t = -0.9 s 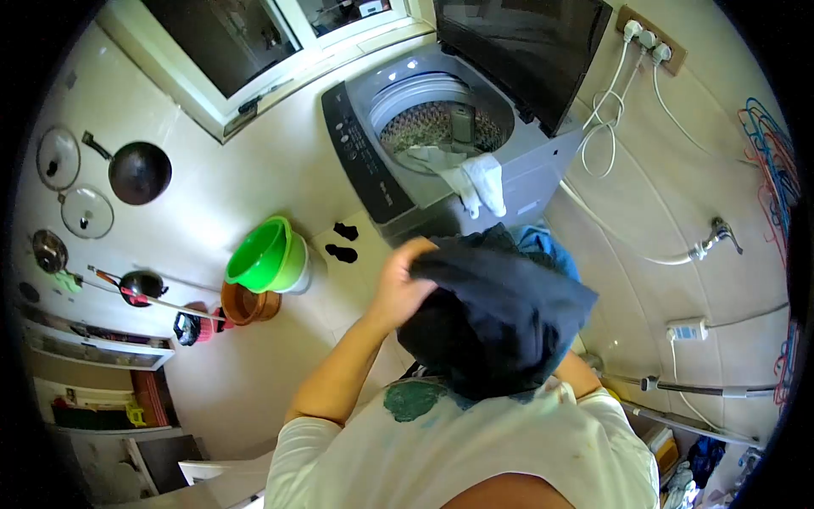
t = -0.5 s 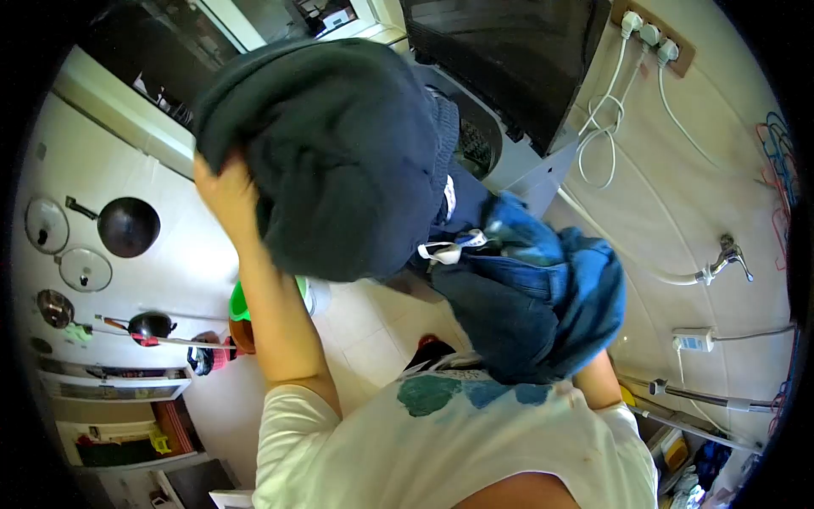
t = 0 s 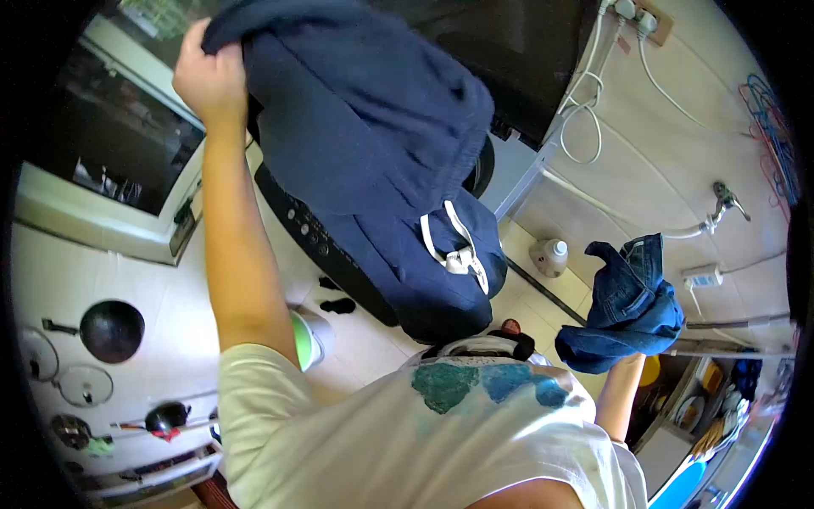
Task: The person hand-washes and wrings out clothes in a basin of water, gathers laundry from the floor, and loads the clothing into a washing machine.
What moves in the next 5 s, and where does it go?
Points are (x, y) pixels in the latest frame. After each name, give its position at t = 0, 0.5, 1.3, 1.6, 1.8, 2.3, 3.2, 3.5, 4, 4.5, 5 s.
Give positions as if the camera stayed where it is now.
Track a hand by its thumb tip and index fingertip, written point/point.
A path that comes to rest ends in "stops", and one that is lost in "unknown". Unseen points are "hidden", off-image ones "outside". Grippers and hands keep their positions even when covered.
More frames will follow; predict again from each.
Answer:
dark navy sweatpants: (375, 165) (388, 201) (473, 231) (375, 178) (375, 178) hidden hidden hidden hidden hidden hidden
blue jeans: (626, 309) (609, 341) (611, 335) (627, 328) (619, 298) (502, 264) (431, 224) (420, 238) (426, 263) (424, 263) (394, 250)
left hand: (229, 33)/(220, 20) (343, 110)/(320, 73) (442, 216)/(431, 192) (455, 205)/(448, 182) (541, 313)/(550, 249) (354, 176)/(386, 161) (216, 186)/(246, 142) (230, 258)/(250, 218) (266, 289)/(283, 269) (260, 285)/(276, 274) (246, 279)/(250, 283)
right hand: (674, 307)/(666, 280) (661, 353)/(665, 328) (670, 336)/(667, 322) (683, 324)/(680, 311) (669, 289)/(668, 280) (666, 279)/(660, 278) (577, 242)/(577, 221) (597, 279)/(587, 269) (607, 303)/(597, 295) (626, 313)/(619, 299) (554, 384)/(553, 385)

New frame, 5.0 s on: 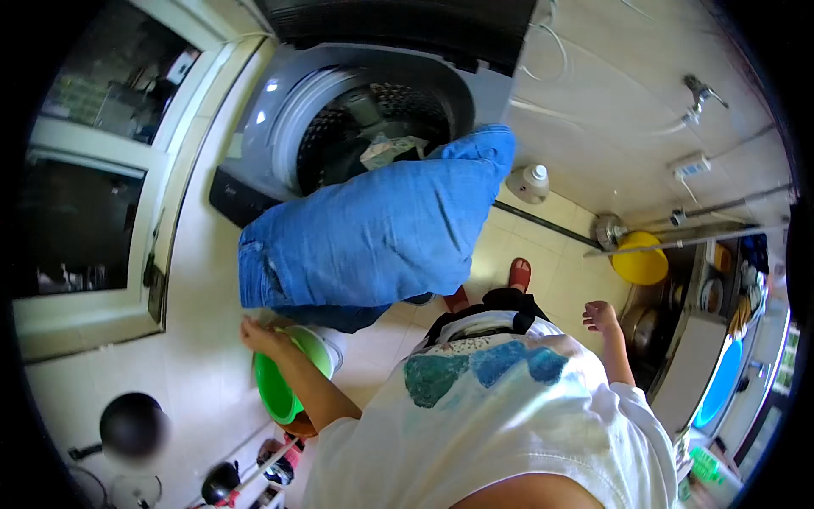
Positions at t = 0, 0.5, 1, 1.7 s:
left hand: (241, 316)/(245, 318) (223, 267)/(212, 260) (631, 227)/(626, 199) (704, 279)/(706, 274)
right hand: (586, 305)/(584, 307) (599, 327)/(596, 328) (615, 392)/(611, 393) (620, 410)/(614, 410)

